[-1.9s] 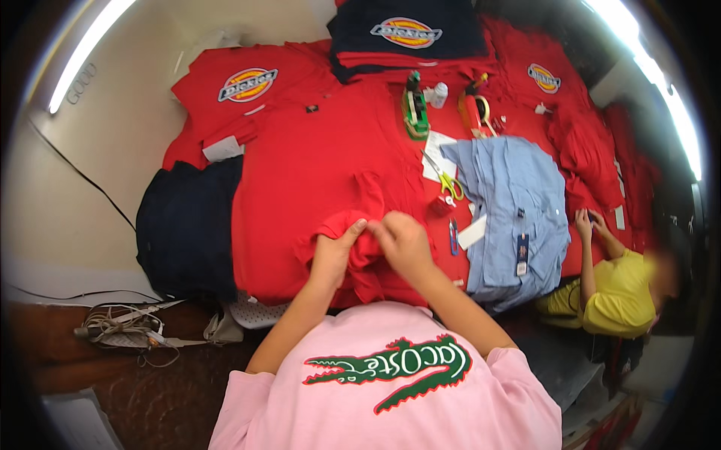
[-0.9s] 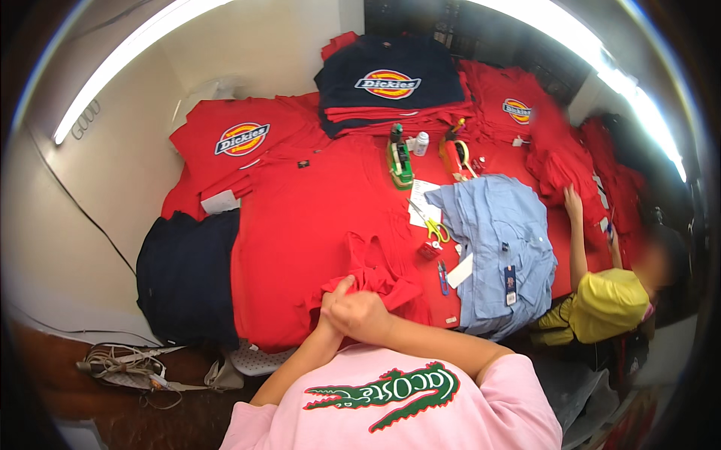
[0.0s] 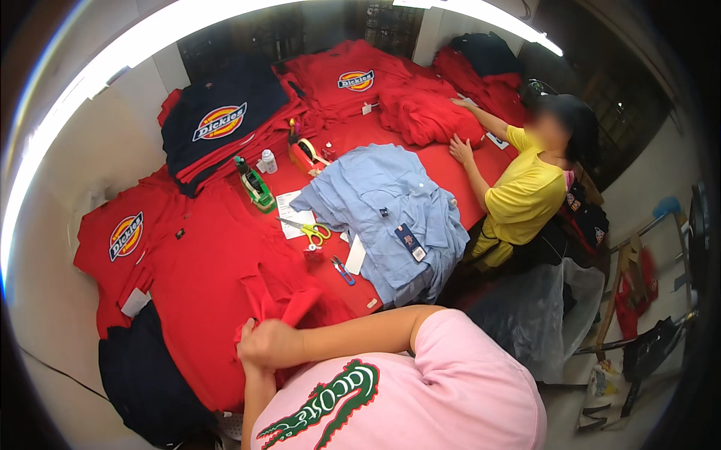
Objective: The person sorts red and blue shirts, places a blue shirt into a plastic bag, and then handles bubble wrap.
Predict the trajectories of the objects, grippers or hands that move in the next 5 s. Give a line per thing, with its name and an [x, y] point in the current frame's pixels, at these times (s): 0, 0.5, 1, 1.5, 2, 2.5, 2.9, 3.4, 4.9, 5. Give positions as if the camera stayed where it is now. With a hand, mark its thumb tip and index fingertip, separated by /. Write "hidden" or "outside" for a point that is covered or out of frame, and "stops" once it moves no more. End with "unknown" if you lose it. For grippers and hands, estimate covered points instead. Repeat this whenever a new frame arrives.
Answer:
red sleeveless shirt: [282, 309] [290, 336] [276, 319] [286, 341] [283, 312] [279, 338] [269, 327] [263, 325] [265, 333] [261, 327]
left hand: [250, 328]/[255, 320] [254, 315]/[266, 308] [250, 339]/[257, 329] [248, 320]/[261, 315] [257, 323]/[263, 315] [261, 323]/[270, 323] [221, 324]/[244, 308] [240, 317]/[241, 314] [240, 324]/[248, 320] [227, 323]/[238, 315]
right hand: [248, 344]/[251, 341] [253, 308]/[259, 308] [248, 356]/[248, 354] [248, 320]/[255, 319] [255, 361]/[256, 356] [253, 328]/[264, 327] [269, 264]/[274, 283] [261, 301]/[268, 304] [250, 323]/[255, 321] [252, 298]/[258, 308]

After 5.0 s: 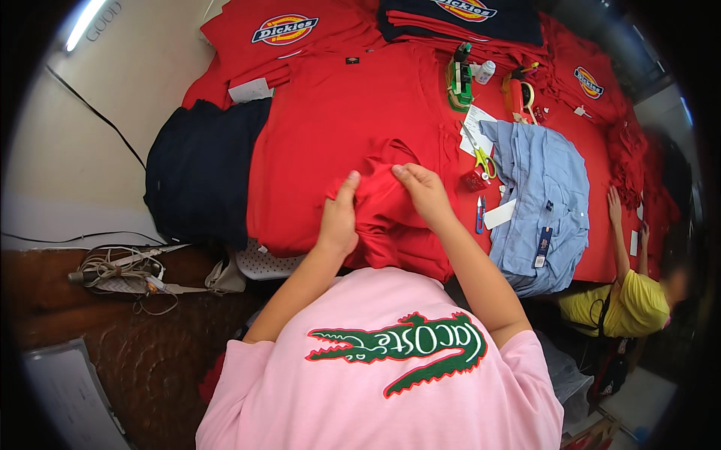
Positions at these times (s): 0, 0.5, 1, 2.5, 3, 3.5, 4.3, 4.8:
red sleeveless shirt: [383, 202] [381, 201] [391, 206] [350, 130] [357, 165] [362, 163] [189, 167] [188, 171]
stack of plain red shirts: [327, 141] [327, 141] [327, 141] [327, 141] [350, 163] [355, 169] [190, 180] [191, 177]
left hand: [352, 174]/[368, 174] [373, 185]/[370, 170] [371, 206]/[380, 203] [167, 88]/[198, 72] [276, 168]/[255, 159] [307, 176]/[310, 177] [108, 237]/[114, 226] [209, 198]/[175, 201]
right hand: [396, 170]/[392, 183] [413, 174]/[403, 180] [347, 248]/[362, 246] [487, 59]/[496, 42] [429, 167]/[457, 147] [417, 165]/[420, 165] [139, 70]/[163, 60] [297, 219]/[296, 210]

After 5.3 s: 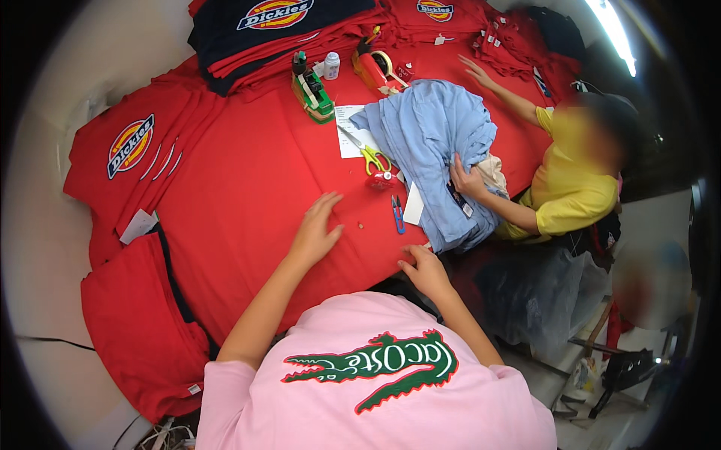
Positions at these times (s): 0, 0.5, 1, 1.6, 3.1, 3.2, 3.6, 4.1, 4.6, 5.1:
small red tape dispenser: [382, 181] [371, 124] [334, 77] stops
blue thread snips: [398, 215] [390, 202] [380, 187] [358, 178] hidden hidden hidden hidden hidden hidden
stack of red Dickies logo shirts: [131, 146] [131, 146] [131, 146] [131, 146] [152, 144] [153, 142] [185, 143] [152, 157] [161, 151] [165, 151]
left hand: [340, 228]/[340, 197] [370, 135]/[362, 121] [337, 82]/[324, 71] [276, 206]/[261, 197] [132, 207]/[118, 221] [133, 203]/[118, 219] [159, 204]/[147, 200] stops
right hand: [401, 264]/[405, 250] [390, 223]/[386, 211] [390, 207]/[378, 198] [368, 199]/[354, 182] [212, 93]/[229, 73] [212, 94]/[229, 72] [241, 99]/[248, 85] [136, 178]/[123, 159] [118, 167]/[122, 151] [98, 146]/[103, 140]

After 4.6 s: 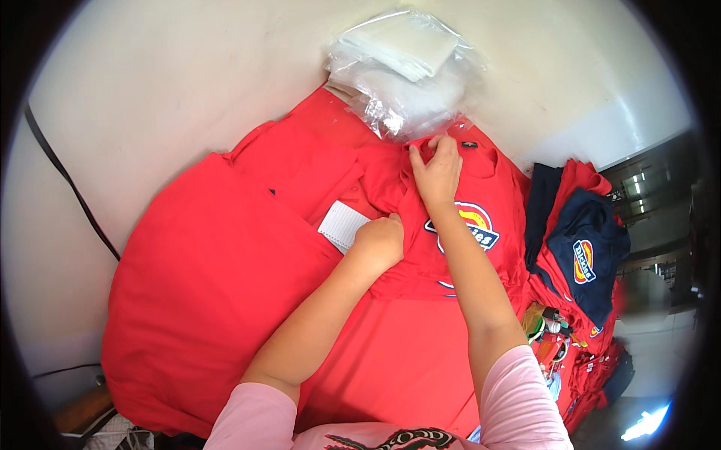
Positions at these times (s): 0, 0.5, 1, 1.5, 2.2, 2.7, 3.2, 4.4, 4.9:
flat stack of clear plastic bags: [406, 90] [409, 93] [450, 101] [563, 232] [418, 363] [404, 359] [403, 373] [417, 355] [417, 359]
crumpled clear plastic wrap: hidden hidden hidden hidden hidden hidden hidden [465, 426] [490, 369]
large loose clear plastic bag: [394, 115] [394, 115] [441, 130] [448, 135] stops
left hand: [399, 256]/[388, 228] [402, 255]/[389, 229] [415, 114]/[392, 63] [430, 166]/[417, 124] [405, 287]/[406, 277] [354, 373]/[347, 346] [329, 414]/[343, 405] [404, 396]/[409, 379] [447, 294]/[443, 284]
right hand: [411, 146]/[430, 143] [432, 97]/[431, 96] [484, 106]/[482, 101] [626, 281]/[627, 265] [474, 411]/[477, 403] [433, 406]/[457, 382] [412, 397]/[441, 370] [472, 430]/[474, 419] [497, 377]/[496, 369]

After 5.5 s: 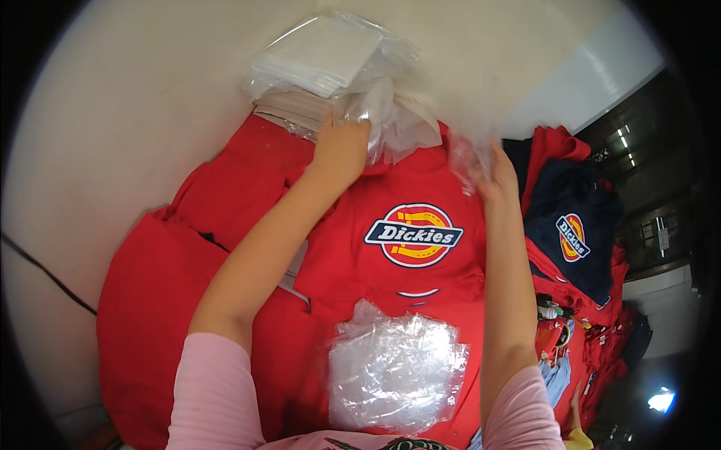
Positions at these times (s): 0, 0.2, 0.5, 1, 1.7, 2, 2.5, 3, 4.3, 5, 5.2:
crumpled clear plastic wrap: [471, 157] [407, 132] [378, 144] [356, 128] [371, 182] [394, 161] [331, 43] [335, 82] [467, 173] [392, 152] [396, 134]
large loose clear plastic bag: [383, 121] [369, 124] [347, 135] [337, 143] [381, 97] [374, 101] [280, 54] [275, 91] [286, 67] stops
left hand: [358, 152]/[362, 126] [364, 168]/[362, 149] [347, 112]/[353, 115] [332, 122]/[353, 129] [368, 133]/[383, 144] [371, 116]/[360, 104] [234, 62]/[229, 68] [283, 75]/[261, 93] [321, 88]/[290, 59] [388, 172]/[391, 155] [388, 173]/[393, 167]
right hand: [485, 135]/[470, 128] [422, 111]/[411, 113] [383, 122]/[381, 121] [368, 137]/[395, 114] [395, 149]/[401, 142] [412, 128]/[401, 122] [347, 18]/[364, 26] [347, 32]/[393, 14] [488, 165]/[473, 156] [393, 153]/[394, 153] [395, 143]/[389, 141]

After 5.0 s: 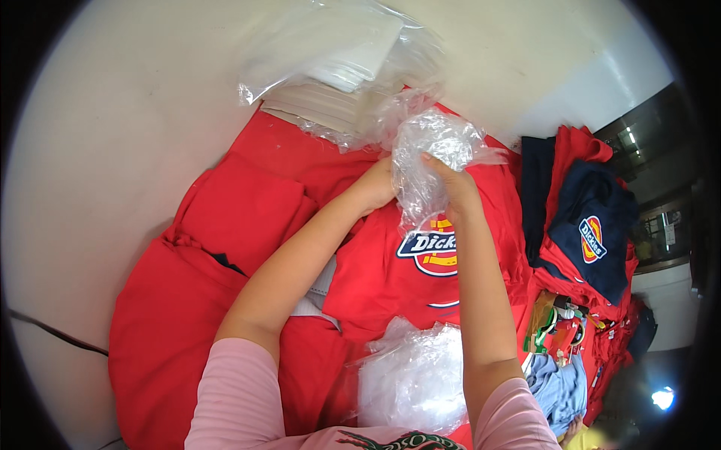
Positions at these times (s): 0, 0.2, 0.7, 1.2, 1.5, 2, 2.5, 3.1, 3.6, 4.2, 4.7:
crumpled clear plastic wrap: [434, 157] [441, 139] [456, 157] [458, 150] [464, 156] [457, 149] [444, 147] [431, 135] [417, 143] stops
large loose clear plastic bag: [338, 56] [338, 56] [347, 60] [452, 90] [438, 113] [456, 123] [448, 125] [425, 117] [412, 120] stops
left hand: [424, 177]/[425, 156] [426, 179]/[430, 171] [314, 73]/[330, 30] [424, 136]/[439, 103] [431, 184]/[445, 153] [385, 143]/[388, 115] [362, 167]/[368, 136] [327, 174]/[332, 158] [314, 100]/[322, 96] [287, 70]/[306, 52] [287, 60]/[310, 43]
right hand: [428, 155]/[427, 154] [431, 145]/[423, 140] [436, 159]/[430, 154] [425, 159]/[425, 153] [445, 155]/[430, 146] [431, 161]/[434, 153] [414, 161]/[414, 156] [413, 149]/[419, 148] [441, 111]/[495, 111] [345, 103]/[351, 100] [348, 82]/[350, 78]

